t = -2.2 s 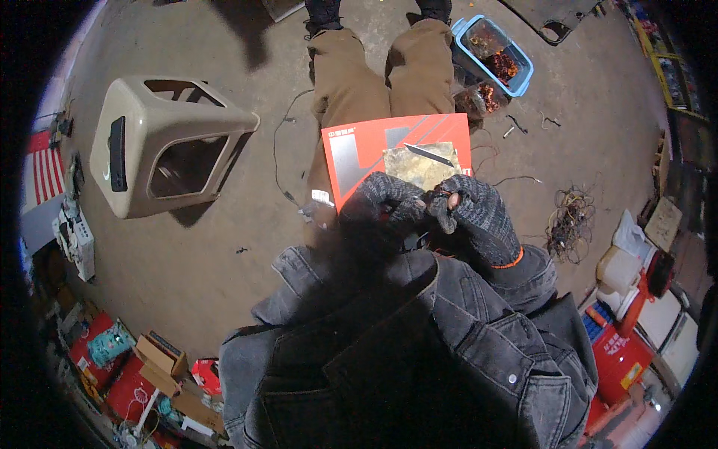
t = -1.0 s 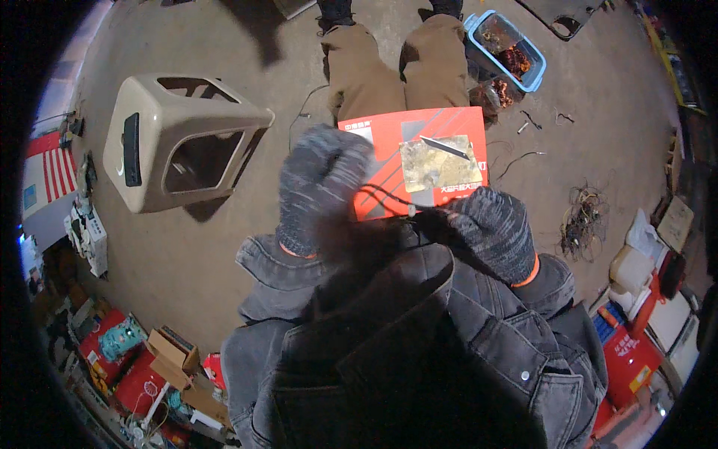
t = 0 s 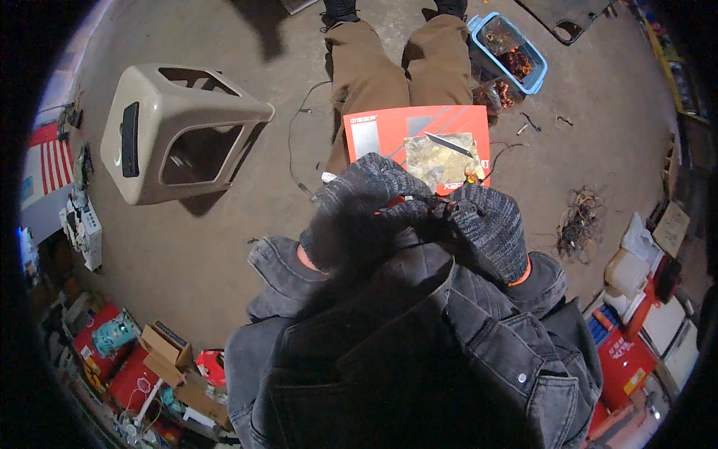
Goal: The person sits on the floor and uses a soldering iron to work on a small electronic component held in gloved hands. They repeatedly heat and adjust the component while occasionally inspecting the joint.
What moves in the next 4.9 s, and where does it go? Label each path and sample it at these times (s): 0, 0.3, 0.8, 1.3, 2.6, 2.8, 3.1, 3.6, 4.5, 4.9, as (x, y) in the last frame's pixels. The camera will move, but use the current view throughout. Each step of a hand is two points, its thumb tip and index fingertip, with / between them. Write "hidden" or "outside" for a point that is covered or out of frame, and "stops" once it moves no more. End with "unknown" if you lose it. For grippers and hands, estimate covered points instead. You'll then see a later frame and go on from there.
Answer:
black wiring harness with connectors: (432, 202) (427, 192) (430, 186) (435, 194) (438, 197) (439, 198) (432, 198) (422, 208) (423, 210) (416, 189)
left hand: (410, 218)/(420, 194) (416, 209)/(421, 195) (422, 207)/(425, 191) (415, 205)/(433, 195) (427, 202)/(435, 179) (420, 207)/(420, 194) (417, 204)/(414, 194) (342, 149)/(336, 144) (387, 166)/(390, 165) (360, 171)/(361, 153)
right hand: (448, 226)/(437, 208) (452, 224)/(438, 204) (447, 218)/(437, 201) (452, 207)/(444, 199) (448, 204)/(446, 198) (444, 210)/(442, 200) (438, 214)/(443, 210) (451, 220)/(450, 212) (423, 226)/(413, 204) (450, 223)/(439, 207)

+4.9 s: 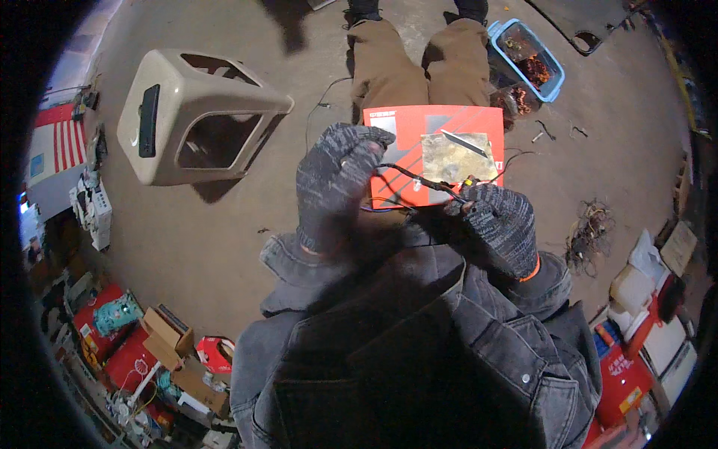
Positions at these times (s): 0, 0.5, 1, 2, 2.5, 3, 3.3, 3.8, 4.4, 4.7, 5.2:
black wiring harness with connectors: (431, 184) (440, 180) (445, 177) (456, 165) (453, 167) (452, 167) (452, 167) (449, 167) (447, 167) (450, 165) (455, 165)
utility knife blade: (466, 144) (466, 144) (466, 144) (501, 118) (464, 154) (464, 160) (463, 160) (457, 163) hidden hidden hidden
small white tape scrap: (417, 182) (422, 180) (426, 181) (444, 165) (443, 166) (441, 168) (442, 168) (443, 169) hidden hidden hidden
left hand: (378, 162)/(379, 146) (421, 200)/(442, 186) (426, 197)/(431, 179) (432, 180)/(438, 166) (434, 172)/(433, 159) (429, 176)/(431, 166) (428, 178)/(430, 169) (429, 175)/(426, 168) (429, 173)/(432, 163) (436, 172)/(432, 161) (438, 174)/(434, 159)
right hand: (462, 221)/(453, 204) (469, 217)/(465, 196) (476, 190)/(465, 191) (512, 128)/(515, 113) (479, 166)/(470, 155) (485, 168)/(475, 161) (476, 178)/(472, 163) (472, 186)/(463, 172) (471, 184)/(458, 169) (477, 183)/(463, 170) (481, 182)/(468, 171)

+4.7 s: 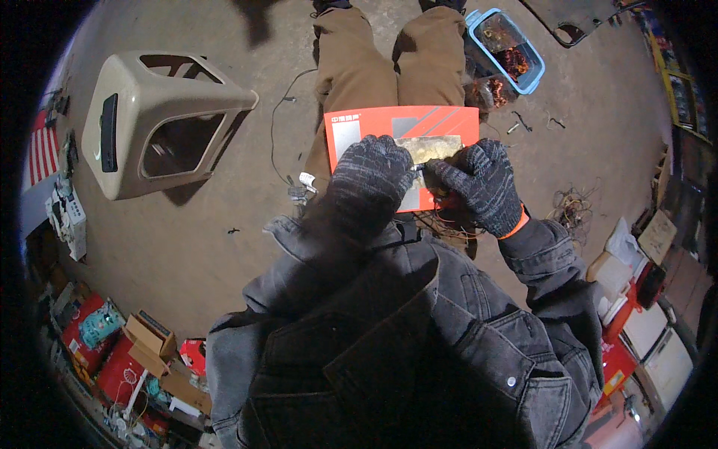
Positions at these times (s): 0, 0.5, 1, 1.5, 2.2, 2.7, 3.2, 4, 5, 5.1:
black wiring harness with connectors: (420, 167) (425, 166) (429, 166) (429, 166) (425, 166) (426, 166) (426, 165) (428, 166) (427, 180) (427, 181)
utility knife blade: hidden hidden (439, 163) (438, 164) (437, 163) (437, 162) (436, 161) (457, 139) (464, 143) (464, 143)
left hand: (404, 174)/(400, 163) (407, 175)/(403, 160) (413, 180)/(415, 160) (411, 179)/(415, 159) (408, 175)/(411, 161) (409, 176)/(409, 162) (412, 176)/(410, 162) (408, 172)/(408, 159) (402, 198)/(415, 181) (407, 203)/(416, 185)
right hand: (448, 186)/(434, 173) (453, 184)/(438, 173) (455, 178)/(446, 161) (455, 180)/(445, 162) (456, 180)/(444, 171) (455, 176)/(443, 161) (453, 177)/(441, 160) (469, 153)/(460, 139) (445, 211)/(435, 189) (440, 213)/(431, 194)

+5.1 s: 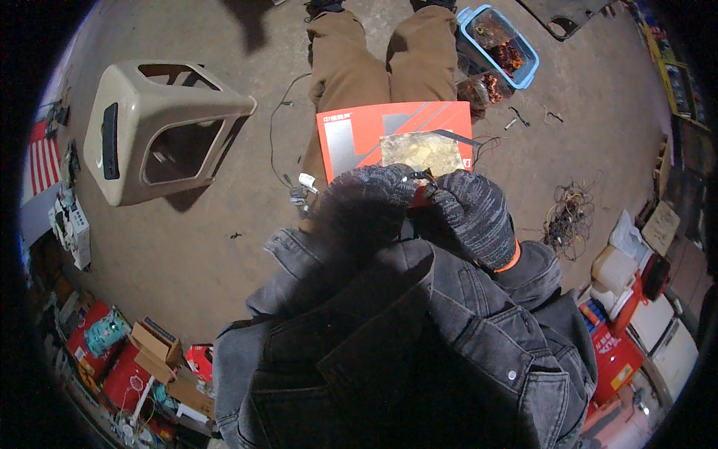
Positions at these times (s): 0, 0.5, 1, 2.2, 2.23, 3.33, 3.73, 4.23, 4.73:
black wiring harness with connectors: (422, 176) (422, 178) (425, 195) (419, 186) (419, 186) (435, 191) (440, 193) (445, 193) (448, 194)
left hand: (403, 199)/(411, 181) (405, 197)/(408, 180) (410, 195)/(412, 173) (393, 211)/(411, 189) (394, 209)/(411, 190) (410, 207)/(414, 187) (403, 207)/(407, 182) (420, 218)/(425, 184) (420, 203)/(423, 186)
right hand: (437, 208)/(427, 190) (421, 216)/(420, 193) (428, 206)/(424, 188) (426, 217)/(421, 194) (426, 216)/(422, 194) (448, 195)/(438, 186) (449, 201)/(436, 193) (458, 196)/(454, 192) (451, 209)/(452, 193)

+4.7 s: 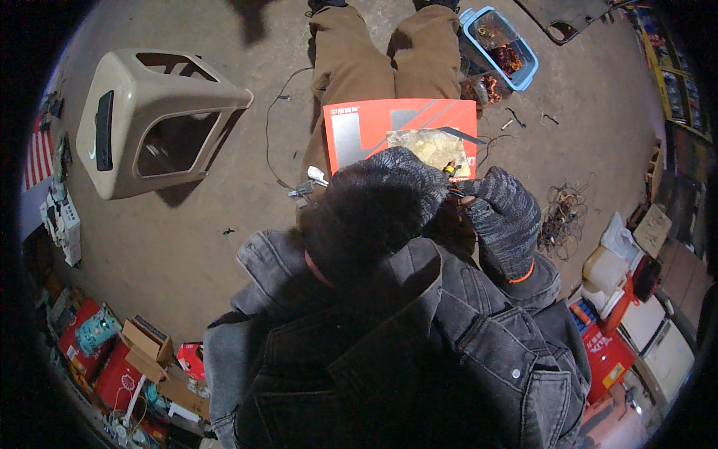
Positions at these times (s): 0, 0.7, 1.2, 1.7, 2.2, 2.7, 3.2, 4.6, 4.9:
black wiring harness with connectors: (454, 191) (455, 188) (455, 188) (453, 189) (449, 204) (448, 202) (424, 227) (427, 179) (428, 179)
small white tape scrap: hidden hidden hidden hidden (428, 212) (427, 217) hidden (445, 184) (445, 185)
left hand: (427, 199)/(430, 182) (429, 195)/(428, 182) (428, 194)/(430, 184) (433, 189)/(430, 179) (413, 210)/(426, 186) (420, 211)/(432, 191) (391, 163)/(399, 140) (253, 166)/(258, 160) (259, 159)/(263, 142)
right hand: (457, 206)/(458, 190) (457, 199)/(461, 184) (461, 198)/(460, 183) (457, 196)/(458, 187) (454, 202)/(454, 192) (455, 206)/(459, 195) (436, 232)/(443, 204) (475, 180)/(474, 190) (475, 181)/(473, 190)

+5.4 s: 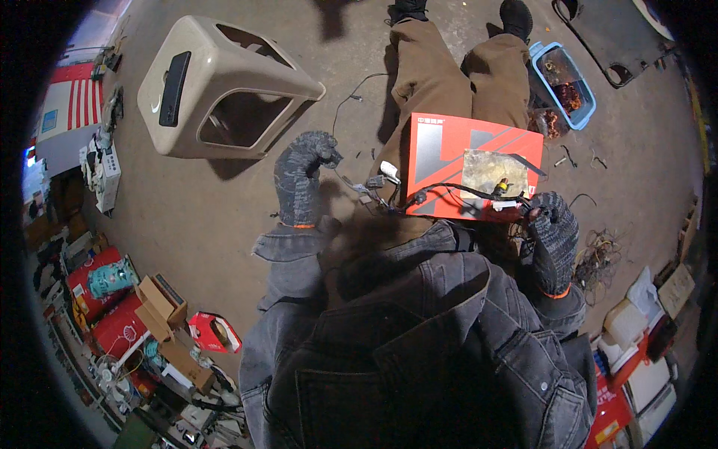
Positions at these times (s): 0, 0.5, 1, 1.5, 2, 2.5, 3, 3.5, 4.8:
black wiring harness with connectors: (494, 198) (494, 199) (486, 223) (495, 221) (492, 227) (502, 221) (498, 209) (499, 197) (509, 185)
small white tape scrap: (505, 204) (503, 206) (482, 227) (483, 222) (481, 229) (486, 220) (490, 212) (493, 200) (379, 148)
left hand: (317, 148)/(331, 138) (323, 145)/(312, 121) (452, 206)/(468, 188) (477, 222)/(499, 208) (478, 226)/(488, 210) (481, 211)/(494, 194) (454, 215)/(468, 197) (479, 204)/(477, 186) (383, 180)/(373, 143)
right hand: (531, 207)/(527, 214) (527, 210)/(525, 213) (501, 237)/(511, 232) (493, 240)/(507, 225) (495, 242)/(509, 232) (496, 238)/(507, 221) (514, 221)/(522, 225) (514, 219)/(516, 220) (545, 200)/(538, 206)

